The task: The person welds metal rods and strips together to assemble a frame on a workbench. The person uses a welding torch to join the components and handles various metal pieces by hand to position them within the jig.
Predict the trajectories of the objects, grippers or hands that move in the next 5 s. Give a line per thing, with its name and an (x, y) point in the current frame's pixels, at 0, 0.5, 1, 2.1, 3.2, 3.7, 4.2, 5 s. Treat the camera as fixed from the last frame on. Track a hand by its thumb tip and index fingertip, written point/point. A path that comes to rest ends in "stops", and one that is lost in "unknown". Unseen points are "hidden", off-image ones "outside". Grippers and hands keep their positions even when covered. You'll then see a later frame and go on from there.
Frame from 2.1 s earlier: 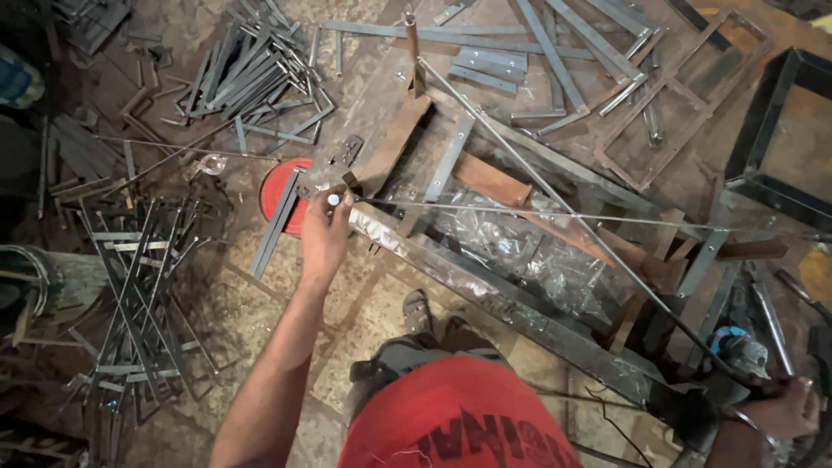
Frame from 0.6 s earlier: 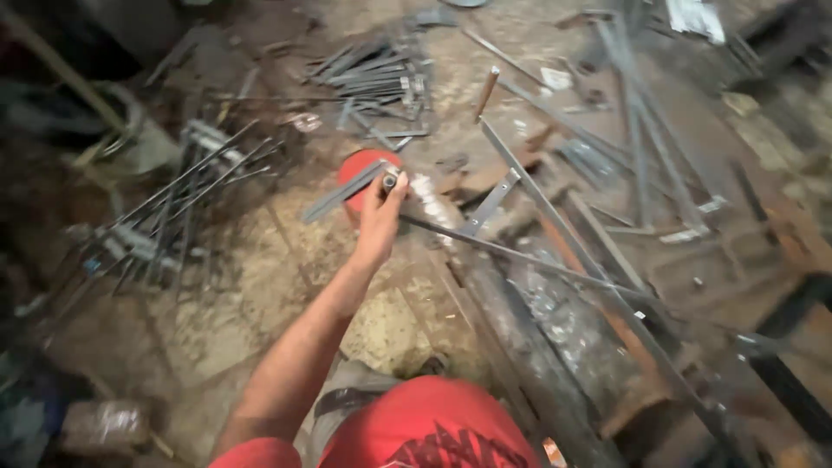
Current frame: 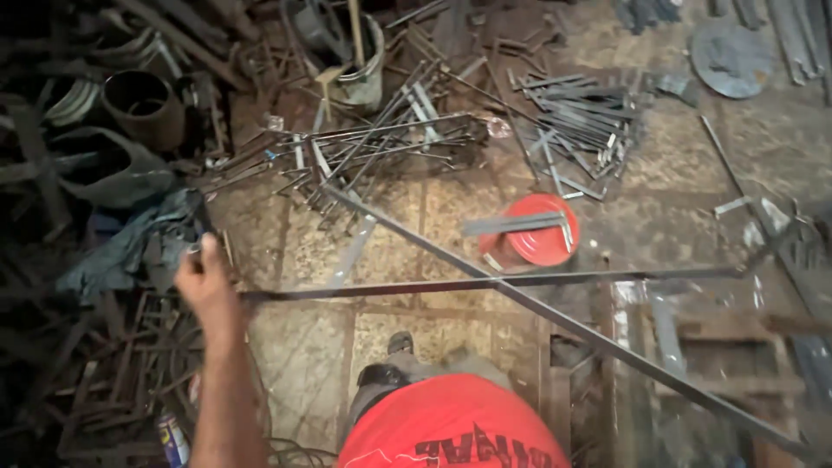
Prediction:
X-shaped welded metal frame: (497, 282) (343, 34) (315, 40) (378, 4) (378, 4) (378, 4) hidden hidden
left hand: (208, 239)/(217, 261) (166, 160)/(168, 164) (211, 77)/(201, 96) (262, 141)/(254, 140) (296, 286)/(293, 288) (315, 184)/(304, 189) (473, 241)/(492, 247) outside

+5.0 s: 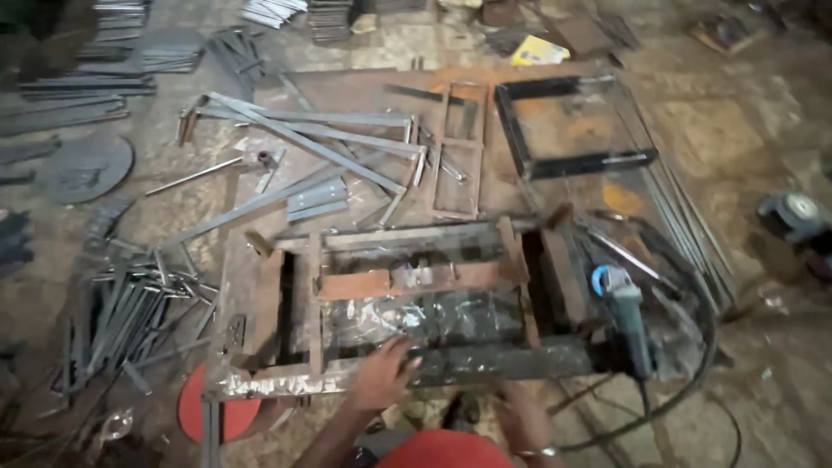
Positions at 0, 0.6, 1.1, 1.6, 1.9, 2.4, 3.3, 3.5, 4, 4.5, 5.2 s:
long flat metal strip with end pins: (306, 143) (306, 143) (306, 143) (306, 143) (306, 143) (306, 143) (306, 143) (306, 143) (306, 143) (272, 162) (229, 174)
left hand: (415, 371)/(411, 342) (372, 355)/(363, 337) (394, 285)/(390, 264) (391, 279)/(383, 262) (392, 313)/(383, 294) (376, 360)/(366, 337) (313, 279)/(307, 267) (328, 230)/(325, 224) (364, 202)/(357, 191) (365, 206)/(355, 190) (328, 128)/(300, 143)
right hand: (491, 401)/(491, 390) (440, 368)/(434, 350) unknown

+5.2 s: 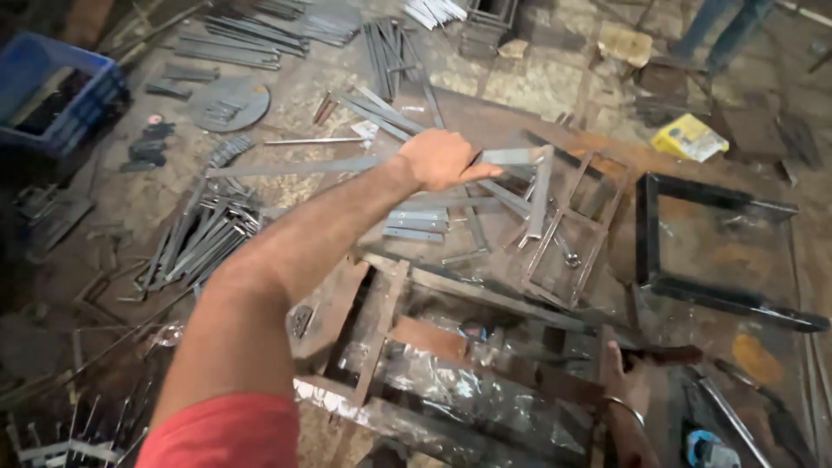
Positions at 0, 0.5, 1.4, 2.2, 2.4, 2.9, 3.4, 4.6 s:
long flat metal strip with end pins: (377, 162) (493, 240) (542, 374) (467, 320) (476, 315) (433, 306) (439, 308) (481, 311)
left hand: (499, 174)/(459, 170) (706, 297)/(670, 278) (217, 368)/(171, 345) (275, 306)/(287, 297) (293, 316)/(303, 314) (288, 308)/(307, 310) (295, 302)/(317, 305) (320, 312)/(307, 292)
right hand: (609, 341)/(625, 356) (455, 267)/(456, 248) (614, 323)/(567, 321) (537, 310)/(503, 323) (537, 315)/(517, 332) (529, 311)/(507, 321) (530, 316)/(506, 318) (537, 334)/(556, 321)

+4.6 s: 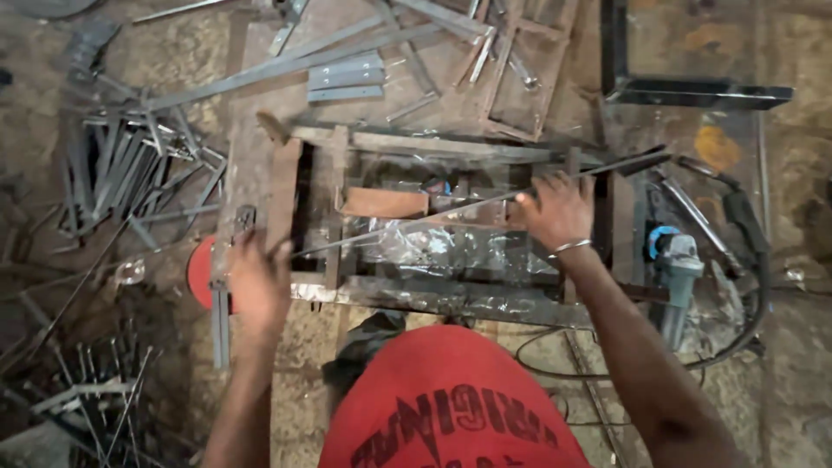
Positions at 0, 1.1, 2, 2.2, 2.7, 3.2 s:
left hand: (287, 245)/(263, 228) (394, 215)/(374, 196) (398, 206)/(385, 195) (391, 198)/(376, 192) (389, 190)/(364, 180) (303, 182)/(295, 154)
right hand: (522, 196)/(538, 176) (506, 175)/(524, 164) (522, 255)/(534, 234) (512, 240)/(520, 223) (509, 270)/(519, 255) (466, 319)/(476, 306)

